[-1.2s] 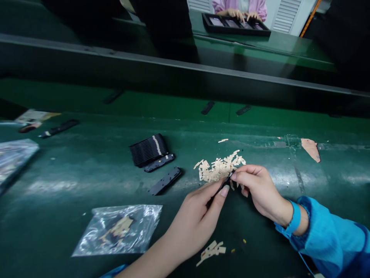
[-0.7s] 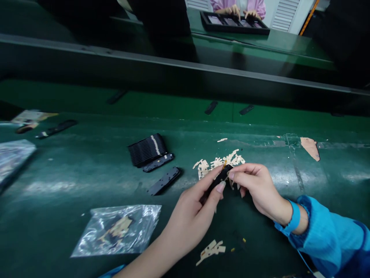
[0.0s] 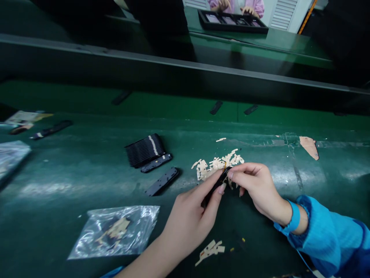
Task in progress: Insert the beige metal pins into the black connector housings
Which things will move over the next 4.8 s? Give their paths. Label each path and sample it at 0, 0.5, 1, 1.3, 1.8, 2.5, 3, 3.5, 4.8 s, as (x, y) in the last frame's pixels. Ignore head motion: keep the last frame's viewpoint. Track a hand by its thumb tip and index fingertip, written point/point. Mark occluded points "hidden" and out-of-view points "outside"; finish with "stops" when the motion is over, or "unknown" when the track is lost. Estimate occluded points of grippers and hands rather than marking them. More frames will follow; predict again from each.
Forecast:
black connector housing: (216, 185) (224, 178) (225, 179) (215, 186) (217, 185) (217, 186) (222, 181) (224, 180) (222, 196)
left hand: (219, 189)/(223, 171) (219, 189)/(228, 169) (219, 190)/(229, 170) (221, 188)/(224, 171) (222, 188)/(226, 194) (220, 187)/(228, 184) (215, 188)/(222, 176) (216, 188)/(223, 175) (227, 189)/(225, 201)
right hand: (226, 175)/(226, 176) (226, 176)/(228, 177) (228, 177)/(230, 179) (229, 174)/(232, 174) (225, 182)/(227, 178) (228, 180)/(230, 175) (225, 180)/(225, 184) (225, 178)/(231, 186) (228, 190)/(231, 192)

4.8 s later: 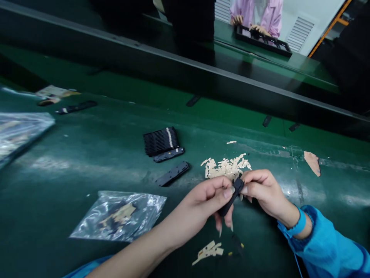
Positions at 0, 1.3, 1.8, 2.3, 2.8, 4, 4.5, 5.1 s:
black connector housing: (232, 195) (224, 192) (226, 191) (226, 198) (230, 198) (228, 193) (229, 191) (260, 140)
left hand: (240, 189)/(234, 201) (237, 185)/(233, 198) (237, 184)/(234, 197) (237, 190)/(232, 201) (237, 188)/(230, 200) (231, 188)/(233, 198) (230, 184)/(232, 194) (223, 170)/(224, 158)
right hand: (237, 191)/(239, 194) (239, 183)/(242, 185) (233, 193)/(241, 193) (236, 192)/(242, 197) (244, 182)/(248, 185) (236, 185)/(244, 200) (236, 183)/(243, 195) (265, 142)/(268, 146)

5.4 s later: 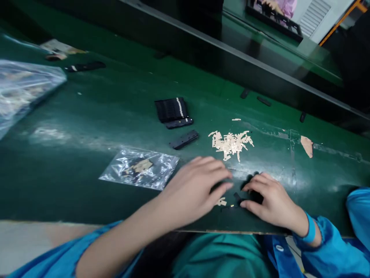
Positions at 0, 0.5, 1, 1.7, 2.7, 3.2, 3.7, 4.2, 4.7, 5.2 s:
beige and black pin strip: hidden (234, 193) (234, 183) (230, 167) hidden hidden hidden (245, 148) (242, 157) (240, 160)
left hand: (232, 181)/(232, 181) (225, 197)/(223, 202) (232, 187)/(227, 198) (225, 183)/(221, 177) (245, 156)/(248, 153) unknown
right hand: (243, 200)/(244, 193) (246, 191)/(245, 195) (243, 190)/(238, 189) (236, 166)/(235, 170) unknown

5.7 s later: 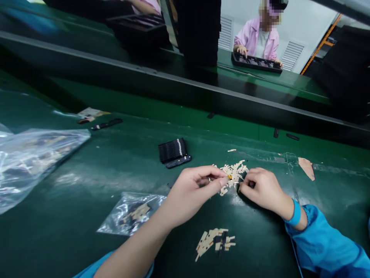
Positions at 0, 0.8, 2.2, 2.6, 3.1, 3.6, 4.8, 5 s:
black connector housing: (182, 179) (182, 179) (182, 179) (198, 179) (216, 178) (233, 178) (233, 182) (234, 182)
beige and black pin strip: (228, 178) (239, 187) (239, 190) (237, 187) (238, 194) (241, 182) stops
left hand: (228, 181)/(228, 184) (237, 189)/(242, 197) (241, 185)/(233, 195) (222, 177)/(218, 184) (181, 170)/(174, 175) (236, 186)/(234, 166) (234, 190)/(236, 171) (234, 190)/(237, 172)
right hand: (242, 183)/(244, 190) (241, 188)/(242, 184) (237, 190)/(241, 191) (236, 191)/(240, 194) (235, 191)/(237, 193) (241, 177)/(242, 179) (238, 178)/(241, 182) (238, 179)/(241, 182)

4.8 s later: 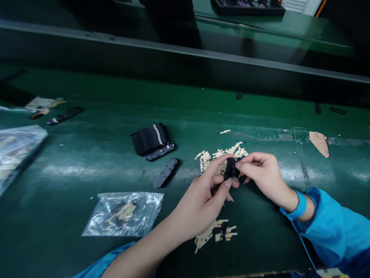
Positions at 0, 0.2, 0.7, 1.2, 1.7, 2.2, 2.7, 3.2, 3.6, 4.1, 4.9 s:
black connector housing: (229, 170) (230, 170) (230, 170) (230, 170) (231, 170) (232, 171) (232, 172) (231, 171) (230, 170) (232, 171) (230, 182)
left hand: (230, 180)/(232, 156) (231, 180)/(233, 156) (232, 180)/(232, 157) (234, 181)/(232, 159) (236, 180)/(232, 158) (235, 182)/(233, 158) (235, 182)/(232, 158) (234, 181)/(232, 158) (235, 182)/(231, 159) (235, 180)/(234, 157) (232, 180)/(242, 160)
right hand: (233, 166)/(239, 169) (233, 166)/(238, 169) (234, 165)/(239, 169) (233, 167)/(238, 169) (235, 165)/(239, 169) (234, 166)/(240, 170) (235, 166)/(241, 170) (235, 171)/(239, 168) (233, 174)/(240, 168) (231, 172)/(239, 178) (232, 181)/(241, 182)

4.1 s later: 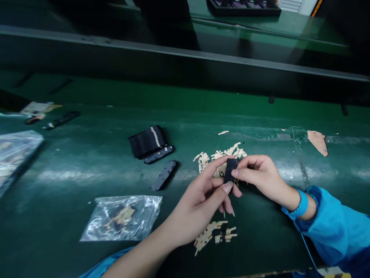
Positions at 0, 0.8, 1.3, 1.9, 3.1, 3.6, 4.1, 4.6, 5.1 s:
black connector housing: (230, 172) (229, 182) (230, 182) (229, 187) (230, 190) (234, 196) (235, 157) hidden hidden
beige and black pin strip: (235, 169) (237, 175) (240, 170) (238, 173) (240, 180) (243, 187) hidden hidden hidden
left hand: (233, 181)/(232, 158) (230, 181)/(240, 160) (230, 181)/(243, 172) (230, 186)/(240, 189) (227, 189)/(239, 195) (231, 193)/(239, 204) (227, 172)/(226, 158) (216, 166)/(220, 171) (223, 187)/(222, 198)
right hand: (229, 174)/(237, 179) (230, 182)/(239, 183) (239, 167)/(246, 168) (237, 182)/(243, 172) (237, 179)/(247, 181) (238, 192)/(247, 178) (242, 148)/(256, 157) (239, 227)/(241, 229) (236, 229)/(237, 229)

